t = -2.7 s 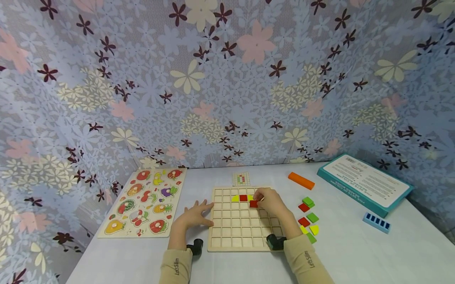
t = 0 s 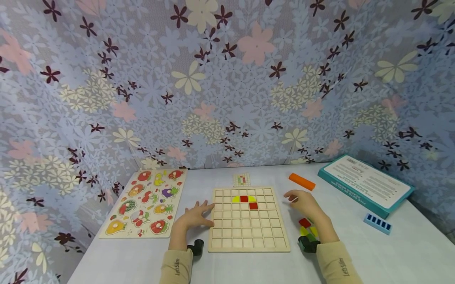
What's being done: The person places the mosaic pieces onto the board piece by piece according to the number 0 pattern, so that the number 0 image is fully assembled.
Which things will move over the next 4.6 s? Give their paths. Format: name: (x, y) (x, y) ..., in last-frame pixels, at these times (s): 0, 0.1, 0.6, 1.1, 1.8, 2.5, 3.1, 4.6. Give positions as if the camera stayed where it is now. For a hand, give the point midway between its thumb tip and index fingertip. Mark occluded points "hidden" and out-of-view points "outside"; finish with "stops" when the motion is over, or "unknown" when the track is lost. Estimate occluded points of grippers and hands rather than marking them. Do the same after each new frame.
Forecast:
red square mosaic tile: (304, 208) (304, 208) (304, 208) (304, 208) (305, 211) (297, 204) (283, 201) (257, 204)
right hand: (292, 200) (294, 201) (304, 205) (310, 207) (308, 209) (300, 202) (289, 199) (262, 202)

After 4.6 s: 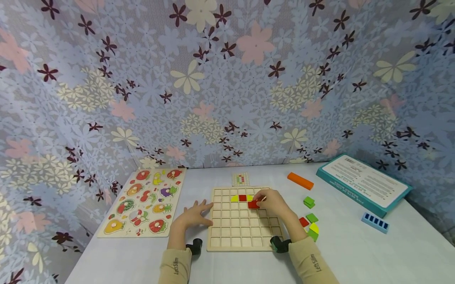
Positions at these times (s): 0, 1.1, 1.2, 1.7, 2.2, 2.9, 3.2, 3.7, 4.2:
red square mosaic tile: (255, 204) (253, 212) stops
right hand: (261, 202) (260, 211) (260, 211) (260, 209) (259, 207) (279, 206) (289, 208) (300, 215) (306, 220)

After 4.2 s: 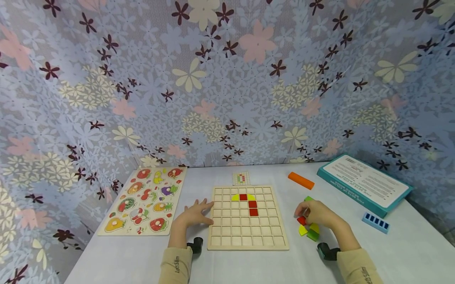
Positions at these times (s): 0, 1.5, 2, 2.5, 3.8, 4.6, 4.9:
red square mosaic tile: (302, 220) (291, 210) (281, 210) (274, 212) (255, 219) stops
right hand: (306, 220) (296, 209) (287, 208) (279, 210) (261, 214) stops

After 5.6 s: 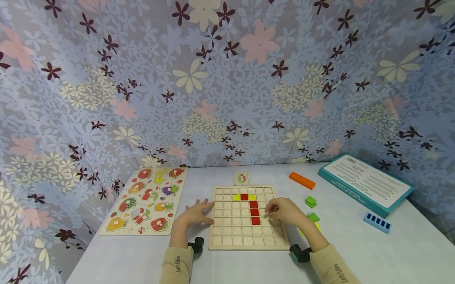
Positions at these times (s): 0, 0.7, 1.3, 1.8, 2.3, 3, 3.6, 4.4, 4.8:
yellow quarter-circle mosaic tile: (301, 233) (301, 233) (302, 229) (296, 223) (288, 214) (285, 212) (280, 213) (265, 216) (259, 225)
right hand: (272, 213) (289, 216) (302, 231) (298, 222) (289, 212) (288, 212) (279, 208) (271, 215) (266, 222)

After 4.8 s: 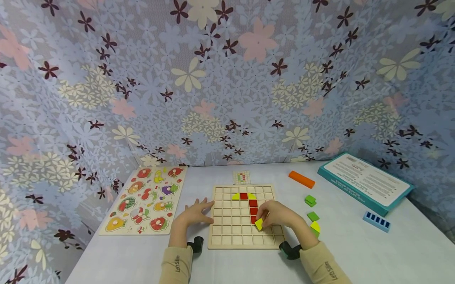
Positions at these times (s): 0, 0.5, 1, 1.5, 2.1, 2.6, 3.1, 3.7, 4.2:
right hand: (265, 221) (263, 226) (263, 227) (264, 225) (274, 215) (283, 211) (298, 208) (312, 213) (313, 214)

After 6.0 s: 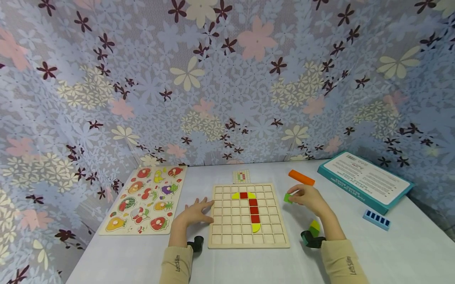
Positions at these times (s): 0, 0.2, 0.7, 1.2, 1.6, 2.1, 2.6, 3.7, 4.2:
green square mosaic tile: (288, 198) (284, 198) (275, 199) (264, 203) (256, 208) (248, 219) (247, 228) stops
right hand: (292, 196) (289, 196) (280, 196) (269, 200) (260, 206) (253, 215) (253, 223) (263, 216) (291, 212)

